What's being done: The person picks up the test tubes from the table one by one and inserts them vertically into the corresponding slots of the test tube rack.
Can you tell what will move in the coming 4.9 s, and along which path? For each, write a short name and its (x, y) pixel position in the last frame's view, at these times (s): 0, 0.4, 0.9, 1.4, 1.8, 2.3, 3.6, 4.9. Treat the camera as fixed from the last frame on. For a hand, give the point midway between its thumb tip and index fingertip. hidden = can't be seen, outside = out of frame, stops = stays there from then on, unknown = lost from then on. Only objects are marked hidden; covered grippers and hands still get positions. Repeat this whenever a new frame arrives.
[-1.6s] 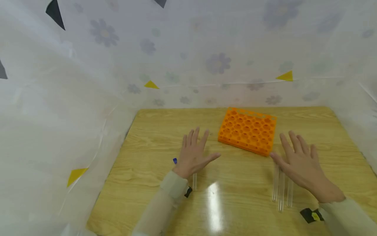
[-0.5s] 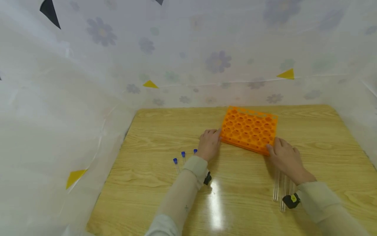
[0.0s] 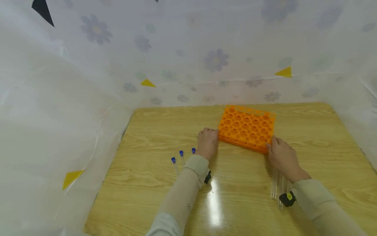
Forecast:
orange test tube rack: (247, 129) (245, 129) (243, 131) (241, 133) (238, 136) (237, 139) (236, 150) (235, 153)
left hand: (221, 135) (218, 138) (216, 141) (214, 145) (211, 150) (211, 155) (207, 167) (215, 160)
right hand: (272, 140) (271, 140) (269, 141) (268, 143) (266, 145) (266, 148) (266, 160) (266, 165)

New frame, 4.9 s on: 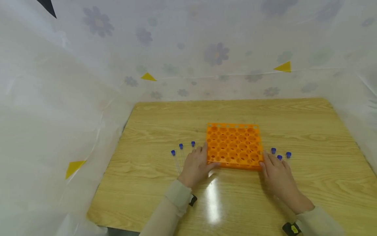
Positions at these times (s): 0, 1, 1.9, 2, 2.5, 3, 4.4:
right hand: (264, 158) (265, 157) (289, 159) (290, 160) (292, 161) stops

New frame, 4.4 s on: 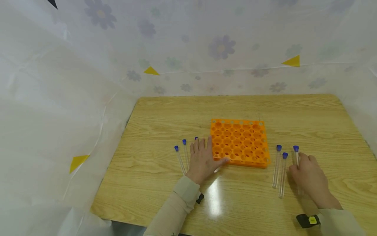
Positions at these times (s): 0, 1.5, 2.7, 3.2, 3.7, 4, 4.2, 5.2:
clear test tube with blue cap: (297, 170) (289, 148) (273, 150) (269, 151) stops
right hand: (299, 161) (292, 141) (278, 145) (275, 149) (274, 151) (274, 152) (273, 155) (281, 152)

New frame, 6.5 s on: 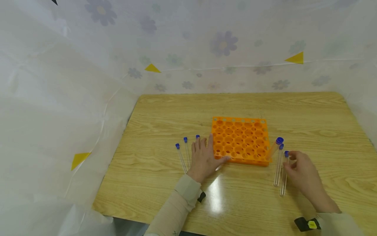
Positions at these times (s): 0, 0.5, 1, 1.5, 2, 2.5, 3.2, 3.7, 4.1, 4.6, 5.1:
clear test tube with blue cap: (285, 174) (285, 173) (288, 175) (289, 175) (289, 169) (289, 155) (282, 141) (277, 136) (274, 138) (271, 139) (269, 141)
right hand: (288, 159) (287, 162) (290, 163) (291, 163) (290, 158) (289, 143) (289, 132) (286, 131) (282, 134) (278, 135) (276, 138)

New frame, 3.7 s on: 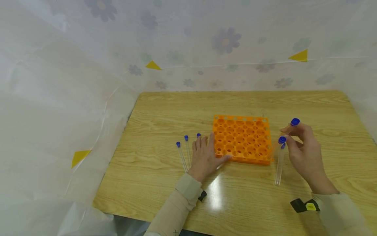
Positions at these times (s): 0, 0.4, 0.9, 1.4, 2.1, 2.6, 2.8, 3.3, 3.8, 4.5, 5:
clear test tube with blue cap: (279, 136) (276, 138) (273, 139) stops
right hand: (289, 130) (284, 133) (280, 134) (278, 137) (276, 140) (277, 141) (277, 141) (279, 142) (282, 146) (282, 154) (281, 155)

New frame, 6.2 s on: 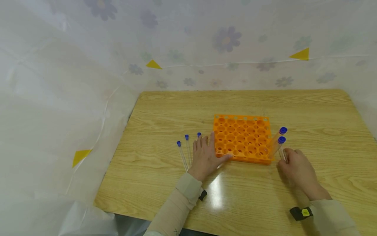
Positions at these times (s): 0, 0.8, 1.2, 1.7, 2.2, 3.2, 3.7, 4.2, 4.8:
clear test tube with blue cap: (287, 164) (291, 148) (290, 137) (284, 128) (278, 124) (271, 130) stops
right hand: (285, 157) (291, 143) (291, 131) (290, 122) (283, 120) (275, 128) (275, 129) (274, 131) (278, 132)

